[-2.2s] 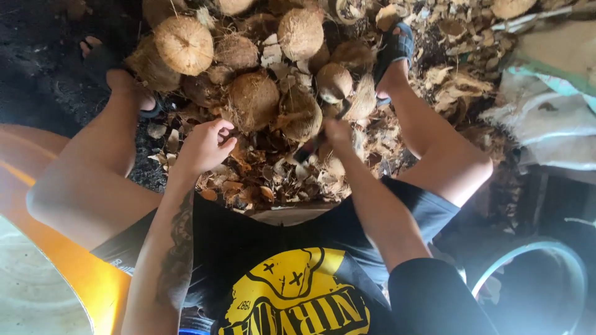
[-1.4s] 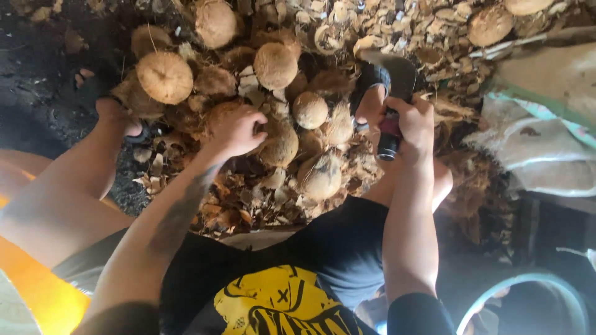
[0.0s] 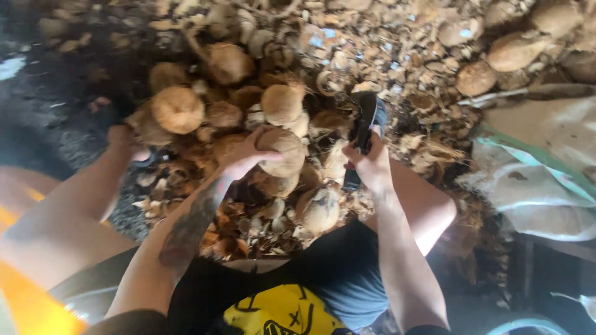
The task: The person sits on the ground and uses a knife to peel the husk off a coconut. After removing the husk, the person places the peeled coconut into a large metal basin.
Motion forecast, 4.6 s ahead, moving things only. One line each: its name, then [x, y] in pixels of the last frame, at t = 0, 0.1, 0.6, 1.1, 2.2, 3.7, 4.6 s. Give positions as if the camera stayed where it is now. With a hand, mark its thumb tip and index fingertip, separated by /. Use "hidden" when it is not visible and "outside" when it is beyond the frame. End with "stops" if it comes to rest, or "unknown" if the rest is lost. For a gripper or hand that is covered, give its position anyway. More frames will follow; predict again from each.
curved knife: [363, 132] [342, 140] [264, 215] [249, 217] [223, 237] [228, 230] [236, 234]
small round brown coconut: [280, 153] [255, 164] [191, 187] [206, 194] [188, 203] [195, 197] [203, 197]
left hand: [284, 154]/[277, 130] [254, 156]/[256, 133] [155, 170]/[193, 162] [181, 176]/[209, 171] [159, 186]/[195, 181] [165, 183]/[197, 177] [179, 182]/[204, 179]
right hand: [344, 148]/[352, 142] [324, 162]/[330, 156] [250, 248]/[255, 248] [236, 256]/[236, 267] [235, 276]/[220, 282] [231, 250]/[239, 274] [229, 265]/[230, 272]

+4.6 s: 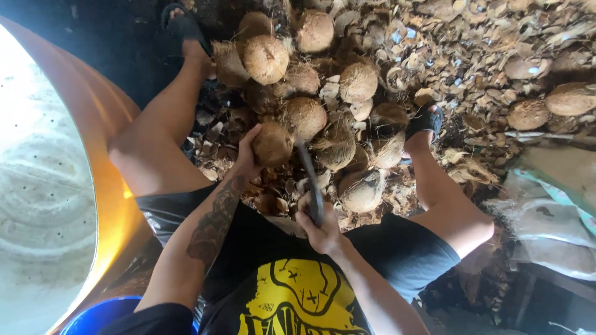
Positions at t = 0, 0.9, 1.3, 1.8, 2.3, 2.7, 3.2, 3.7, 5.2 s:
curved knife: [311, 181] [297, 175] [294, 176] [322, 193] [303, 170] [293, 175] [320, 172] [294, 172] [301, 175]
left hand: [260, 122]/[273, 129] [259, 118]/[274, 125] [254, 119]/[270, 125] [251, 116]/[268, 122] [249, 117]/[271, 122] [255, 118]/[267, 124] [252, 115]/[271, 117] [250, 112]/[268, 117] [259, 118]/[277, 125]
right hand: [298, 207]/[297, 214] [295, 200]/[293, 206] [293, 207]/[292, 207] [296, 200]/[293, 194] [291, 197]/[289, 197] [297, 200]/[298, 188] [310, 191]/[309, 189] [294, 202]/[293, 193] [306, 211]/[303, 203]

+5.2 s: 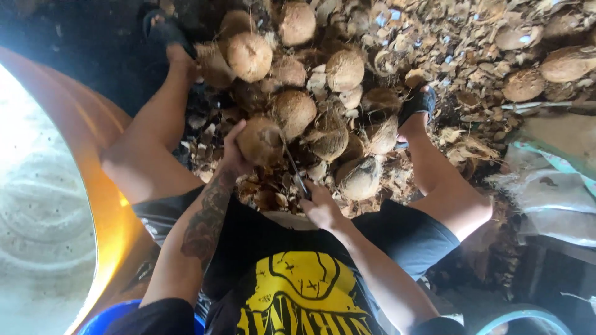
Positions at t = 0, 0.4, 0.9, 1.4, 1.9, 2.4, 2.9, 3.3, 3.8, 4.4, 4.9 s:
curved knife: [294, 169] [302, 174] [290, 173] [298, 168] [316, 176] [334, 167] [313, 174] [298, 171] [294, 169] [312, 158] [302, 171]
small round brown coconut: [260, 141] [262, 140] [264, 144] [263, 143] [262, 139] [262, 141] [264, 146] [268, 153] [263, 147] [275, 159] [259, 150]
left hand: [245, 118]/[265, 123] [254, 117]/[269, 121] [255, 119]/[271, 125] [259, 123]/[265, 128] [248, 118]/[262, 125] [246, 114]/[264, 118] [243, 121]/[269, 125] [259, 124]/[277, 134] [263, 128]/[271, 126] [290, 152]/[282, 130] [248, 123]/[264, 129]
right hand: [302, 204]/[299, 197] [303, 209]/[303, 215] [296, 205]/[296, 195] [298, 198]/[297, 190] [299, 198]/[304, 196] [306, 194]/[301, 193] [307, 193]/[305, 191] [306, 200]/[302, 193] [305, 205]/[302, 193] [310, 185]/[305, 184] [306, 197]/[302, 195]

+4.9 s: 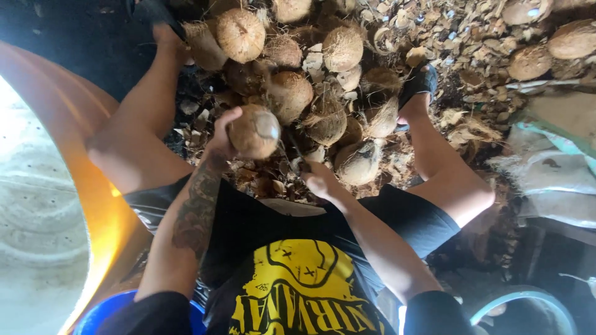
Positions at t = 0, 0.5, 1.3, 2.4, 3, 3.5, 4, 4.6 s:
curved knife: [298, 154] [315, 140] [303, 154] [289, 153] [327, 147] [285, 153] [367, 221] [281, 150]
small round brown coconut: [253, 132] [259, 129] [260, 119] [258, 123] [257, 127] [257, 124] [260, 123] [254, 120]
left hand: [240, 103]/[258, 110] [246, 108]/[260, 108] [270, 117]/[256, 95] [251, 104]/[258, 101] [243, 111]/[257, 109] [244, 104]/[257, 101] [250, 104]/[256, 101] [239, 100]/[251, 94]
right hand: [303, 180]/[299, 178] [306, 175]/[302, 177] [292, 191]/[298, 192] [294, 184]/[295, 172] [300, 192]/[301, 202] [291, 190]/[292, 180] [287, 187]/[290, 187] [286, 192]/[285, 186]

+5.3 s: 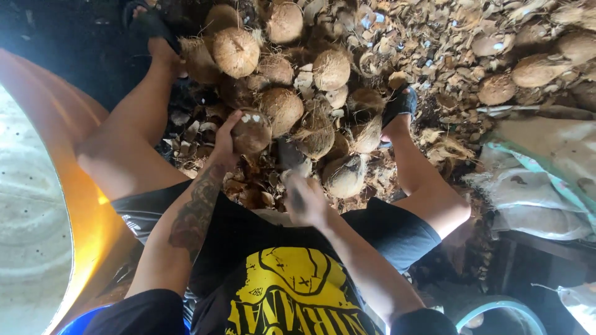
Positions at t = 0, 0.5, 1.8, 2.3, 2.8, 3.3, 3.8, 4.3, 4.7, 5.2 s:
curved knife: [292, 172] [302, 163] [276, 161] [321, 157] [271, 162] [316, 144] [283, 163] [275, 161] [320, 145] [273, 159]
left hand: [245, 112]/[249, 112] [223, 107]/[250, 109] [235, 105]/[250, 113] [235, 109]/[251, 119] [227, 105]/[250, 108] [213, 110]/[238, 107] [231, 112]/[241, 107] [230, 110]/[241, 107] stops
right hand: [283, 198]/[280, 195] [295, 186]/[295, 177] [289, 190]/[285, 190] [292, 197]/[292, 194] [276, 199]/[279, 185] [292, 178]/[295, 183] [279, 188]/[276, 184] [278, 185]/[278, 179] [299, 173]/[294, 175] [280, 192]/[282, 177]

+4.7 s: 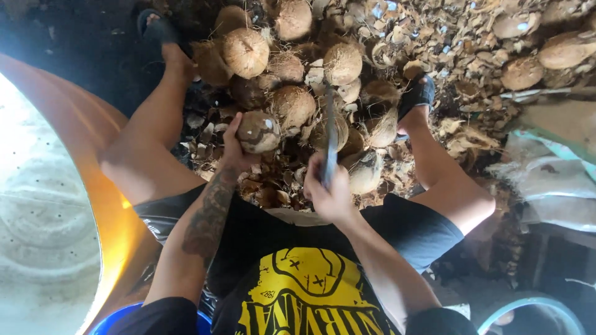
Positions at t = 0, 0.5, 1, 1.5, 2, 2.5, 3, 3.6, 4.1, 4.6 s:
curved knife: [330, 144] [284, 160] [321, 142] [393, 231] [342, 149] [285, 161] [307, 162] [286, 158] [324, 211] [285, 180]
left hand: [243, 112]/[262, 116] [239, 112]/[261, 115] [237, 112]/[258, 114] [255, 113]/[265, 115] [242, 106]/[257, 108] [243, 113]/[263, 116] [251, 114]/[260, 117] [253, 113]/[264, 106] [242, 109]/[258, 116] [253, 113]/[266, 117]
right hand: [310, 174]/[305, 176] [293, 193]/[295, 178] [299, 181]/[303, 175] [309, 208]/[313, 206] [316, 171]/[314, 177] [290, 192]/[291, 181] [285, 198]/[278, 196] [285, 198]/[284, 196] [284, 187]/[282, 176] [286, 203]/[286, 200]

